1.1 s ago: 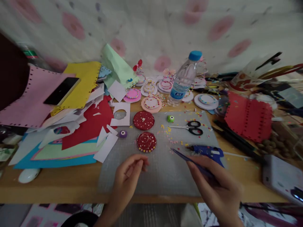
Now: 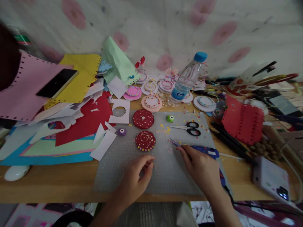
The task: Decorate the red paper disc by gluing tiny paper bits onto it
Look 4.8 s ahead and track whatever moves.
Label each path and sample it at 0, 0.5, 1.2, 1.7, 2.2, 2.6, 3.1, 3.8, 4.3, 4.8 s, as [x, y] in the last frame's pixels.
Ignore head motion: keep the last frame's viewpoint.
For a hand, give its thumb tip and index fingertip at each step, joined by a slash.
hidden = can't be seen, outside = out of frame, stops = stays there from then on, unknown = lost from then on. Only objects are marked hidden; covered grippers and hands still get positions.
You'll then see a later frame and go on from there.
purple tweezers: [177, 145] [181, 163] [190, 157] [179, 157] [184, 157] [195, 169] [184, 162] [182, 153] [184, 155] [186, 177]
left hand: [152, 165]/[156, 161] [166, 156]/[165, 156] [165, 133]/[164, 138] [133, 123]/[158, 127] [133, 140]/[143, 148] [156, 157]/[160, 161] [145, 157]/[146, 169] [137, 157]/[127, 177] [140, 157]/[132, 176] [161, 158]/[165, 158]
right hand: [180, 148]/[182, 148] [185, 166]/[178, 164] [189, 159]/[187, 154] [178, 155]/[175, 154] [181, 157]/[179, 154] [196, 173]/[194, 170] [182, 161]/[180, 158] [181, 152]/[179, 150] [183, 155]/[180, 152] [186, 177]/[181, 171]

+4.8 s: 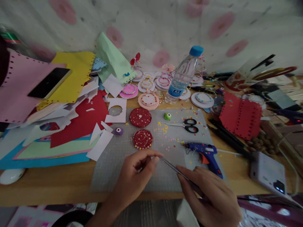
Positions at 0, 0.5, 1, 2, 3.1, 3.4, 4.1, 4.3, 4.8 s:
purple tweezers: [182, 175] [202, 163] [210, 167] [212, 168] [179, 180] [161, 173] [144, 163] [146, 165] [154, 171]
blue hot glue gun: [206, 153] [206, 153] [206, 153] [206, 153] [206, 153] [206, 153] [205, 152] [205, 152] [208, 161]
tiny pink paper bit: hidden hidden hidden hidden [154, 162] [151, 155] [147, 151] [149, 154] [159, 161]
left hand: [157, 157]/[162, 157] [150, 170]/[155, 158] [160, 160]/[159, 163] [164, 171]/[166, 176] [144, 158]/[147, 167] [164, 168]/[165, 188] [148, 164]/[147, 183] [148, 165]/[146, 185] [152, 175]/[149, 194]
right hand: [182, 175]/[177, 170] [200, 167]/[201, 161] [208, 169]/[209, 163] [209, 170]/[210, 165] [178, 181]/[175, 178] [172, 183]/[161, 175] unknown

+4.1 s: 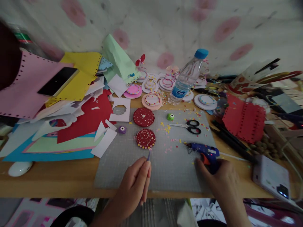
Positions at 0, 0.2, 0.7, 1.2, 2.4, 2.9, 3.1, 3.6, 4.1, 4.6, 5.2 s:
purple tweezers: [148, 160] [149, 162] [157, 169] [157, 170] [157, 171] [157, 171] [157, 171] [152, 178] [165, 172] [176, 158] [168, 153]
blue hot glue gun: [207, 153] [207, 153] [211, 160] [210, 162] [213, 164] [213, 164] [217, 165] [208, 152] stops
tiny pink paper bit: [151, 149] [153, 152] [162, 159] [163, 160] [163, 161] [163, 161] [163, 161] [155, 152] [155, 147] [165, 145] [154, 143]
left hand: [151, 161]/[149, 180] [152, 162]/[149, 182] [156, 172]/[152, 191] [157, 174]/[153, 192] [157, 175]/[154, 193] [157, 175]/[154, 194] [157, 174]/[153, 192] [157, 162]/[156, 181] [162, 157]/[170, 172] [157, 162]/[163, 153] [148, 164]/[156, 156]

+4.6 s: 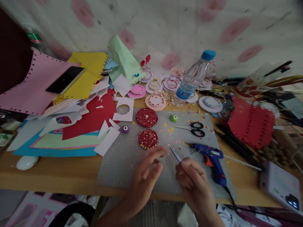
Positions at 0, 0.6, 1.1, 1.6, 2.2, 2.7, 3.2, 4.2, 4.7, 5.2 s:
purple tweezers: [179, 160] [171, 155] [171, 155] [170, 154] [172, 154] [176, 151] [176, 150] [176, 148] [173, 159] [177, 174]
red paper disc with yellow and pink trim: [148, 139] [148, 139] [148, 139] [148, 139] [148, 139] [148, 139] [144, 137] stops
tiny pink paper bit: [169, 146] [157, 143] [157, 144] [157, 144] hidden hidden hidden hidden hidden hidden
left hand: [160, 163]/[166, 154] [150, 164]/[158, 157] [151, 165]/[157, 153] [156, 166]/[160, 151] [156, 166]/[160, 151] [155, 167]/[158, 150] [149, 164]/[153, 148] [150, 165]/[151, 147] [139, 163]/[145, 156] [155, 160]/[157, 164]
right hand: [181, 162]/[181, 175] [168, 153]/[171, 164] [168, 152]/[170, 163] [168, 153]/[169, 162] [169, 153]/[173, 164] [177, 150]/[178, 161] unknown

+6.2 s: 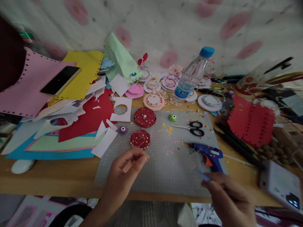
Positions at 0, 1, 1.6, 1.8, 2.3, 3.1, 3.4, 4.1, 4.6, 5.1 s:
purple tweezers: [175, 179] [181, 184] [160, 168] [156, 174] [149, 187] [161, 187] stops
blue hot glue gun: [211, 155] [211, 155] [211, 155] [211, 155] [210, 154] [214, 166] [213, 166] [212, 167] [212, 166] [204, 160]
tiny pink paper bit: hidden [157, 169] [152, 154] [144, 148] [145, 153] [161, 164] [162, 165] [161, 164] [161, 164] [160, 161]
left hand: [145, 156]/[146, 160] [154, 165]/[157, 173] [163, 166]/[163, 183] [154, 159]/[155, 178] [150, 167]/[149, 193] [164, 185]/[153, 208] [164, 186]/[152, 207] [164, 187]/[151, 206] [163, 185]/[151, 204] [162, 183]/[150, 205]

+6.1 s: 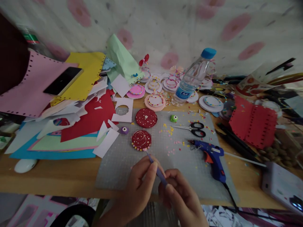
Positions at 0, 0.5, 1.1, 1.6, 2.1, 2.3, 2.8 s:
purple tweezers: [159, 172] [166, 167] [157, 153] stops
tiny pink paper bit: [146, 150] [154, 153] [150, 145] [150, 145] [149, 146] [149, 146] hidden
left hand: [156, 163]/[163, 178] [165, 168]/[177, 165] [145, 164]/[148, 148] [147, 165]/[148, 147] stops
right hand: [167, 185]/[160, 181] [169, 172]/[169, 179] [164, 162]/[161, 161] stops

